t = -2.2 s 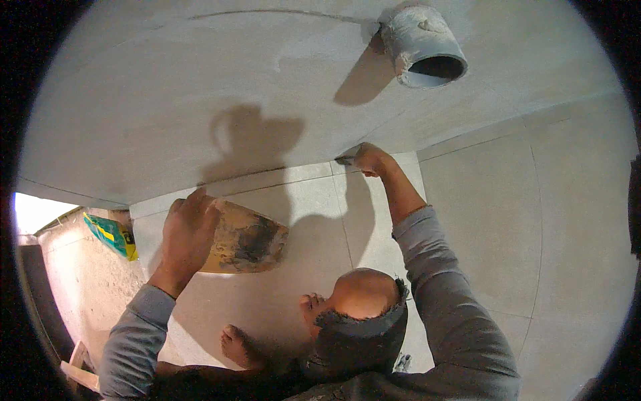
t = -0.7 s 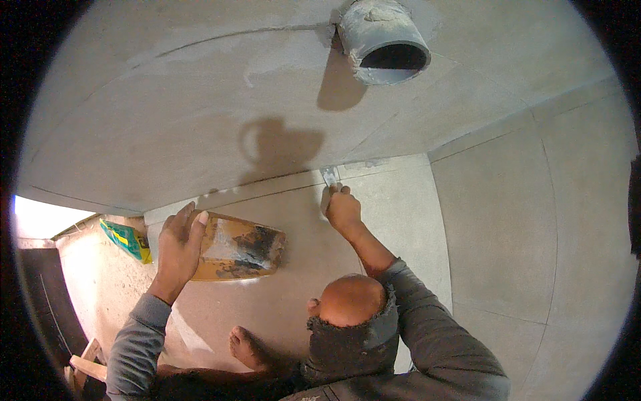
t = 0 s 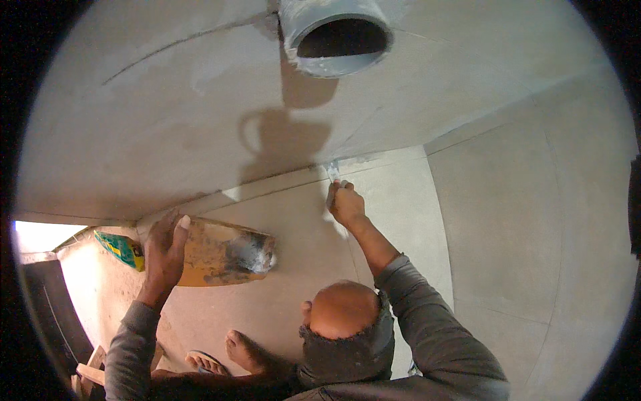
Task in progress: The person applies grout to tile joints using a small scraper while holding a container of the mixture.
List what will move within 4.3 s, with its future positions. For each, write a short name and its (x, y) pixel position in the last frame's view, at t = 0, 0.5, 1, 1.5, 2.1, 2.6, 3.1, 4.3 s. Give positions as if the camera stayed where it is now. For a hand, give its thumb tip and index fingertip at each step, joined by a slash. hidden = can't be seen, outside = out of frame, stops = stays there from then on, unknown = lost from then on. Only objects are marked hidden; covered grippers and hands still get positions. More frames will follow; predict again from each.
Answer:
yellow plastic grout container: (222, 253) (222, 255) (223, 256) (222, 252) (222, 252) (223, 256) (219, 257) (211, 285)
small scraper with wooden handle: (335, 178) (343, 177) (347, 179) (328, 169) (375, 159) (420, 162) (302, 257) (273, 273)
left hand: (183, 223)/(180, 215) (186, 224)/(179, 212) (184, 228)/(176, 216) (188, 226)/(178, 214) (185, 226)/(176, 215) (182, 226)/(174, 218) (177, 225)/(174, 217) (192, 260)/(185, 234)
right hand: (336, 195)/(338, 186) (343, 197)/(346, 181) (351, 195)/(350, 185) (341, 179)/(335, 172) (386, 167)/(379, 161) (431, 172)/(421, 165) (318, 262)/(310, 258) (266, 264)/(266, 271)

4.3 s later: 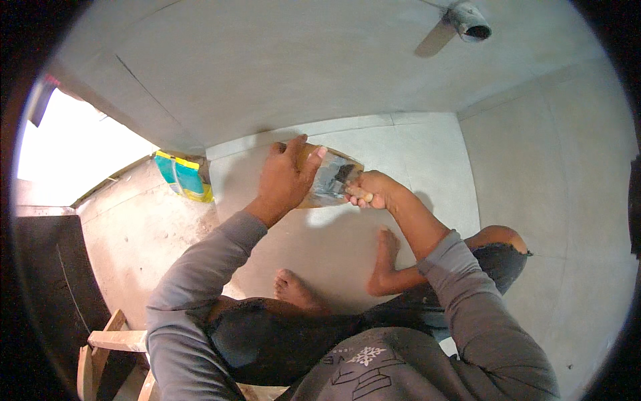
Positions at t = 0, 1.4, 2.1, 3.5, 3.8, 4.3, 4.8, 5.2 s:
yellow plastic grout container: (327, 178) (252, 217) (258, 211) (264, 207) (265, 206) (264, 207) (260, 208) (258, 211)
small scraper with wooden handle: (353, 190) (378, 136) (370, 139) (375, 135) (385, 133) (366, 138) (356, 136) (359, 134)
left hand: (319, 153)/(303, 139) (201, 194)/(198, 194) (206, 189)/(204, 187) (215, 184)/(210, 182) (217, 183)/(211, 182) (217, 184)/(212, 181) (214, 187)/(209, 185) (212, 190)/(207, 188)
right hand: (347, 182)/(345, 189) (383, 146)/(379, 140) (371, 150)/(372, 146) (377, 147)/(379, 145) (383, 143)/(385, 143) (367, 152)/(368, 140) (358, 154)/(358, 143) (360, 146)/(362, 143)

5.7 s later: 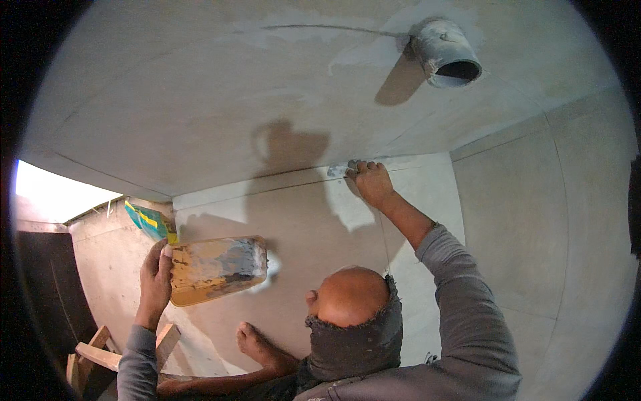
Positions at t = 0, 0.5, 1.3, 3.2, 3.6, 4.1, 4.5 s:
small scraper with wooden handle: (348, 171) (384, 162) (423, 177) (318, 187) (324, 181) (312, 190) (307, 188)
right hand: (355, 178)/(357, 173) (393, 167)/(390, 164) (436, 185)/(427, 178) (319, 203)/(324, 190) (322, 198)/(327, 188) (310, 209)/(314, 191) (315, 208)/(313, 196)

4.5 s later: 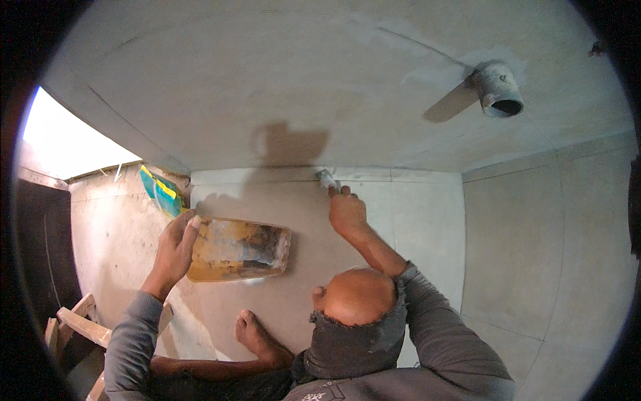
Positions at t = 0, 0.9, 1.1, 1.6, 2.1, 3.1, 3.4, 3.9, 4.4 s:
yellow plastic grout container: (237, 250) (239, 249) (236, 249) (236, 252) (238, 249) (244, 248) (239, 242) (246, 245) (258, 253)
small scraper with wooden handle: (332, 184) (399, 171) (386, 188) (356, 188) (358, 185) (384, 177) (396, 192) (322, 204) (327, 184)
left hand: (195, 222)/(193, 217) (197, 218)/(195, 216) (192, 219)/(191, 217) (192, 220)/(192, 216) (191, 217)/(194, 212) (196, 216)/(196, 213) (207, 198)/(206, 201) (233, 190)/(234, 196) (262, 205)/(255, 213)
right hand: (337, 204)/(336, 193) (407, 181)/(403, 173) (392, 207)/(387, 191) (351, 205)/(358, 191) (355, 199)/(360, 187) (392, 183)/(387, 178) (412, 202)/(404, 197) (331, 220)/(325, 205) (323, 202)/(331, 189)

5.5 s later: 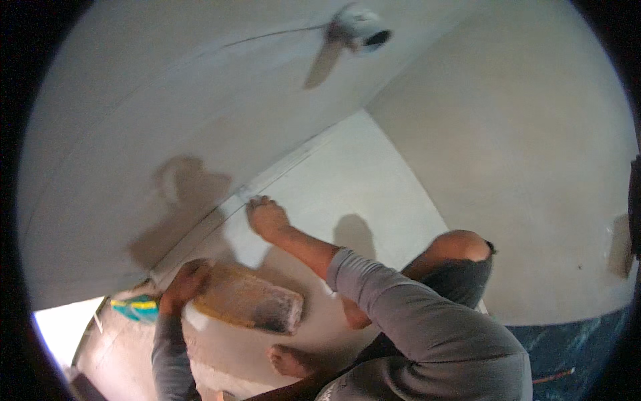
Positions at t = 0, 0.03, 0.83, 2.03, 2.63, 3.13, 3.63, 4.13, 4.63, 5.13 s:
yellow plastic grout container: (246, 298) (247, 298) (246, 300) (243, 303) (244, 305) (241, 306) (227, 296) (213, 306) (216, 307) (218, 329)
small scraper with wooden handle: (249, 199) (250, 202) (261, 200) (258, 203) (267, 195) (275, 177) (280, 216) (270, 289) (264, 299) (269, 241)
left hand: (208, 264)/(213, 269) (209, 265)/(213, 268) (214, 264)/(215, 269) (208, 271)/(211, 273) (207, 270)/(210, 274) (205, 273)/(208, 279) (189, 263)/(190, 271) (180, 274)/(178, 274) (185, 277)/(180, 282) (177, 300)/(180, 305)
right hand: (257, 211)/(260, 205) (258, 212)/(261, 206) (267, 214)/(268, 204) (262, 214)/(265, 205) (273, 206)/(274, 201) (286, 180)/(282, 173) (302, 215)/(291, 212) (259, 288)/(261, 292) (251, 301)/(250, 301) (269, 238)/(259, 239)

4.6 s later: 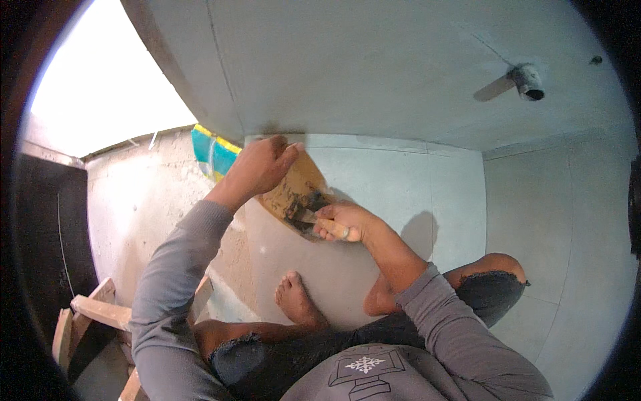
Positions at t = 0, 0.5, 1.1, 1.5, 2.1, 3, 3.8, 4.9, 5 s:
yellow plastic grout container: (295, 190) (272, 214) (276, 234) (278, 235) (282, 234) (282, 234) (279, 237) (283, 237) (285, 237)
small scraper with wooden handle: (324, 224) (370, 179) (348, 152) (346, 155) (353, 150) (339, 153) (325, 157) (362, 142) (372, 143)
left hand: (298, 147)/(281, 152) (264, 163)/(255, 174) (281, 183)/(262, 196) (280, 186)/(268, 197) stops
right hand: (315, 217)/(311, 218) (375, 176)/(362, 174) (344, 163)/(348, 156) (345, 164)/(348, 163) (355, 161)/(359, 160) (335, 163)/(339, 160) (323, 171)/(326, 162) (372, 152)/(372, 147) (381, 150)/(378, 144)

